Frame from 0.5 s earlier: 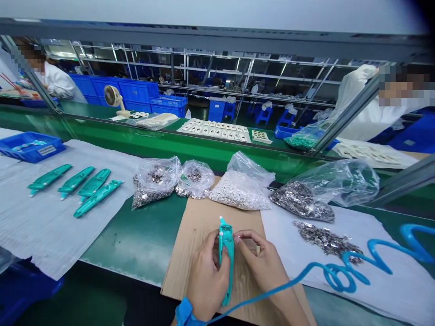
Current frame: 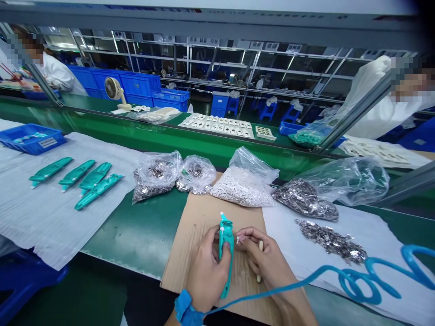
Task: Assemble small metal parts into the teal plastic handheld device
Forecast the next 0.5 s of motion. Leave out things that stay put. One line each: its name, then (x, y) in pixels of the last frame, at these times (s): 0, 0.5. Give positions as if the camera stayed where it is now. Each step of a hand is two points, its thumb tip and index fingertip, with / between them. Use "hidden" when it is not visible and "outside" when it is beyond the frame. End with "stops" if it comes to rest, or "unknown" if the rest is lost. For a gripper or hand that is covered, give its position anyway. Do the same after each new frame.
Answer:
small white part: (238, 240) (233, 247)
right hand: (238, 234)/(235, 238) (231, 247)/(235, 248)

